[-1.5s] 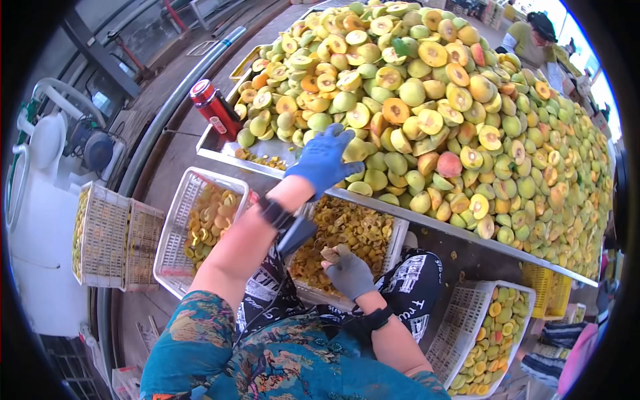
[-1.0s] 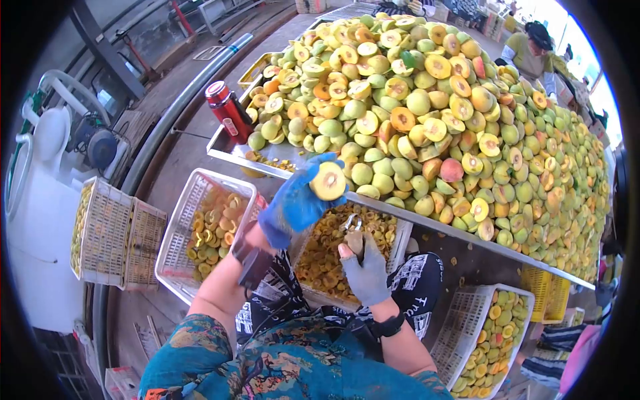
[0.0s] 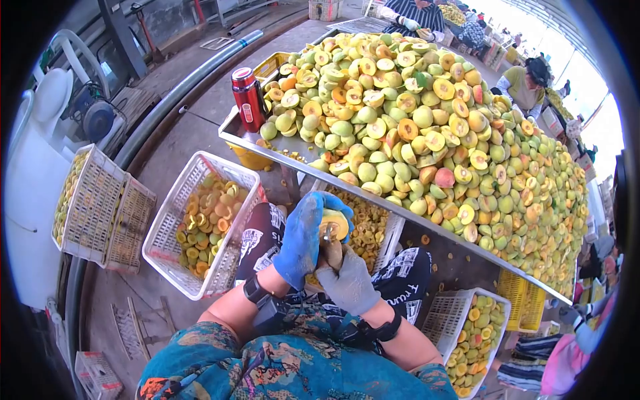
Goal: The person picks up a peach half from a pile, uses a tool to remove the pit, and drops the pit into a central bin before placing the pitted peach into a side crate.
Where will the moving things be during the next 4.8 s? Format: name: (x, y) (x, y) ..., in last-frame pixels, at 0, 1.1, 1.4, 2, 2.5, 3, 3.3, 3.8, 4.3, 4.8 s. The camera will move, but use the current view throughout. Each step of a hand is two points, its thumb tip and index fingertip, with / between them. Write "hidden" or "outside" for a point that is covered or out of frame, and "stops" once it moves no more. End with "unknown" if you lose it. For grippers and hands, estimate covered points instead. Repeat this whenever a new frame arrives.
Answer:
pitting tool with wooden handle: (333, 250) (342, 265) (341, 252) (343, 230) (336, 239) (339, 238) (350, 232) (348, 240) (341, 262) (320, 269)
yellow peach half: (334, 225) (354, 248) (340, 215) (326, 228) hidden hidden hidden hidden hidden hidden
yellow-green peach half: hidden hidden hidden hidden hidden hidden (340, 141) (328, 223) (331, 247) (306, 253)
left hand: (313, 200)/(336, 203) (364, 232)/(368, 242) (343, 228)/(344, 197) (331, 212)/(326, 214) (232, 185)/(218, 169) (356, 136)/(354, 123) (352, 143)/(349, 138) (314, 202)/(331, 197) (320, 238)/(335, 233) (288, 234)/(312, 227)
right hand: (318, 261)/(325, 250) (327, 274)/(326, 274) (349, 251)/(334, 260) (340, 235)/(350, 230) (334, 241)/(341, 244) (335, 239)/(342, 244) (340, 236)/(351, 233) (331, 250)/(339, 242) (328, 262)/(339, 255) (305, 279)/(316, 265)

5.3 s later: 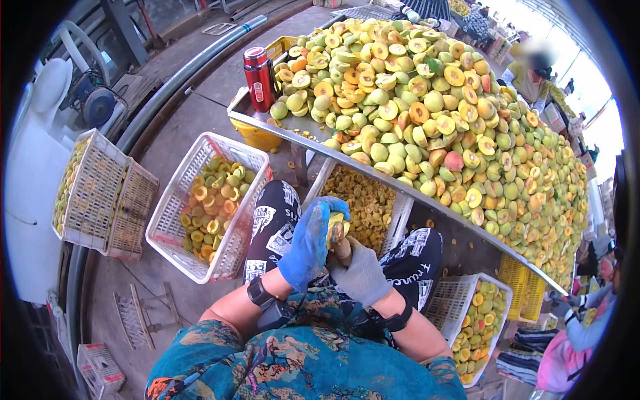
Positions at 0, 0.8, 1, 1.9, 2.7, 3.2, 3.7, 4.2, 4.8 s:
pitting tool with wooden handle: (341, 245) (354, 253) (361, 245) (363, 216) (405, 163) (371, 223) (351, 232) (346, 245) (345, 259)
yellow-green peach half: (336, 227) (354, 219) (343, 209) (320, 197) hidden hidden hidden hidden hidden
yellow peach half: hidden hidden hidden hidden hidden (342, 191) (348, 207) (343, 221) (348, 237)
left hand: (326, 212)/(343, 208) (344, 187)/(370, 208) (343, 193)/(351, 187) (303, 168)/(314, 176) (322, 165)/(318, 150) (341, 181)/(351, 170) (339, 207)/(357, 195) (329, 205)/(352, 212) (362, 208)/(359, 237)
right hand: (327, 257)/(336, 247) (352, 261)/(330, 270) (368, 234)/(343, 246) (361, 218)/(374, 211) (394, 172)/(407, 163) (353, 231)/(362, 225) (340, 237)/(355, 229) (332, 250)/(345, 244) (334, 268)/(337, 274)

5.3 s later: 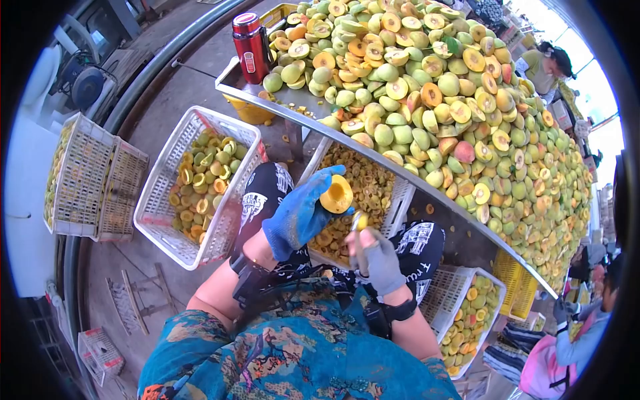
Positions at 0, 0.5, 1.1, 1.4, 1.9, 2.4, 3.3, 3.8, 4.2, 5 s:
pitting tool with wooden handle: (359, 243) (357, 228) (368, 216) (385, 205) (421, 139) (417, 173) (349, 236) (349, 246) (352, 247) (358, 218)
yellow-green peach half: hidden hidden hidden hidden hidden (386, 186) (345, 213) (350, 224) (359, 220) (338, 212)
left hand: (333, 185)/(342, 170) (337, 209)/(334, 173) (331, 206)/(312, 151) (319, 203)/(318, 167) (251, 172)/(239, 142) (364, 153)/(377, 159) (327, 205)/(355, 191) (342, 193)/(364, 210) (351, 178)/(377, 204) (336, 193)/(334, 194)
right hand: (359, 235)/(348, 239) (341, 237)/(359, 221) (360, 222)/(363, 214) (375, 214)/(383, 200) (415, 145)/(430, 135) (396, 185)/(398, 174) (331, 245)/(340, 232) (335, 256)/(344, 250) (335, 265)/(337, 261) (353, 224)/(360, 221)

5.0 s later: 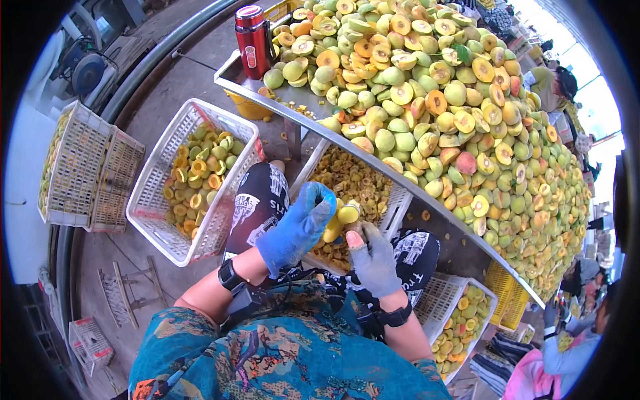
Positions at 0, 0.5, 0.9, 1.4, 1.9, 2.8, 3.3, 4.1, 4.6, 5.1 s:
pitting tool with wooden handle: (354, 228) (377, 199) (425, 142) (368, 207) (357, 227) (340, 244) (335, 254) (369, 222) (350, 211) (381, 138)
yellow-green peach half: (333, 222) (244, 158) hidden hidden hidden hidden hidden hidden hidden hidden
yellow-orange peach half: hidden hidden hidden (353, 194) (341, 207) (340, 219) (334, 225) (327, 214) (320, 227) hidden
left hand: (332, 203)/(331, 202) (248, 172)/(235, 155) (240, 158)/(221, 132) (349, 188)/(362, 180) (326, 205)/(354, 176) (330, 208)/(348, 202) (345, 221)/(356, 219) (327, 225)/(331, 190) (325, 211)/(326, 207) (202, 158)/(183, 137)
right hand: (348, 235)/(355, 231) (377, 203)/(391, 196) (419, 150)/(433, 129) (349, 218)/(377, 194) (344, 237)/(357, 226) (326, 255)/(344, 233) (320, 263)/(330, 246) (359, 231)/(360, 225) (347, 220)/(363, 209) (379, 148)/(392, 135)

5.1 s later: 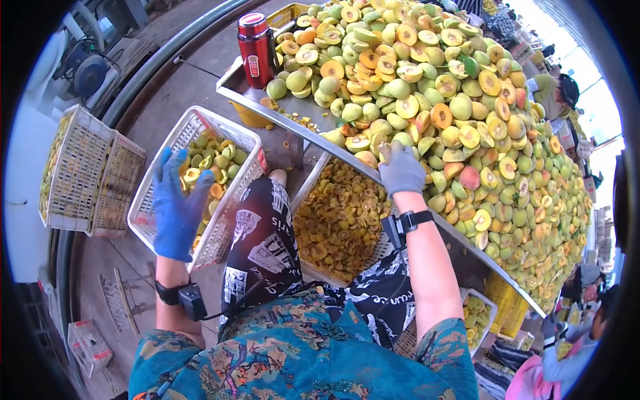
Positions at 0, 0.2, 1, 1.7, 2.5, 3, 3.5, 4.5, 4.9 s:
pitting tool with wooden handle: (385, 153) (395, 150) (349, 246) (338, 275) (363, 242) (410, 189) (409, 155) (346, 252) (341, 247)
yellow peach half: hidden hidden (344, 227) (335, 257) (338, 235) hidden hidden hidden hidden
left hand: (204, 175)/(184, 154) (261, 174)/(261, 156) (330, 212)/(352, 201) (330, 228)/(354, 249) (340, 214)/(340, 209) (247, 177)/(235, 168) (273, 183)/(266, 158) (321, 230)/(343, 202) (291, 212)/(342, 198)
right hand: (383, 163)/(396, 150) (391, 160)/(402, 147) (335, 255)/(353, 242) (325, 288)/(329, 292) (355, 250)/(364, 225) (400, 196)/(416, 183) (404, 162)/(421, 151) (331, 263)/(342, 245) (323, 255)/(337, 242)

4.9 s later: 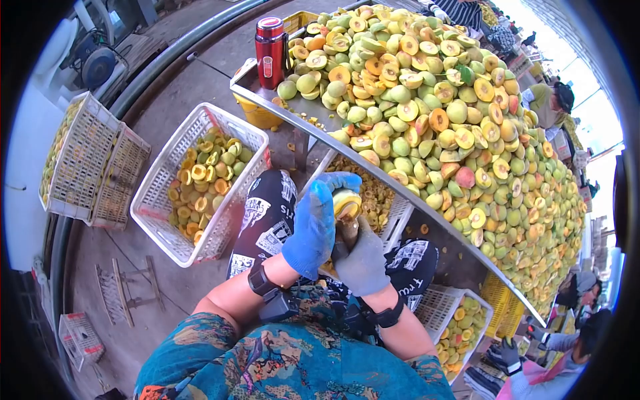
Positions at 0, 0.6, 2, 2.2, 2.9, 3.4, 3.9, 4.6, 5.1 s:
pitting tool with wooden handle: (349, 229) (348, 239) (360, 244) (368, 233) (362, 226) (405, 170) (392, 195) (362, 235) (354, 249)
yellow-green peach half: (346, 205) (350, 215) (339, 206) (338, 220) (309, 210) hidden hidden hidden hidden
orange peach half: hidden hidden hidden hidden hidden hidden (372, 195) (363, 212) (356, 228)
left hand: (312, 184)/(353, 181) (331, 187)/(359, 199) (344, 224)/(346, 188) (334, 199)/(340, 201) (295, 185)/(301, 184) (282, 161)/(274, 139) (361, 170)/(381, 176) (346, 196)/(374, 194) (349, 204)/(373, 217)
right hand: (332, 236)/(345, 225) (333, 249)/(333, 244) (370, 232)/(350, 240) (378, 224)/(363, 233) (365, 226)/(372, 233) (400, 178)/(408, 171) (376, 200)/(376, 199) (351, 241)/(344, 231) (344, 258)/(341, 255)

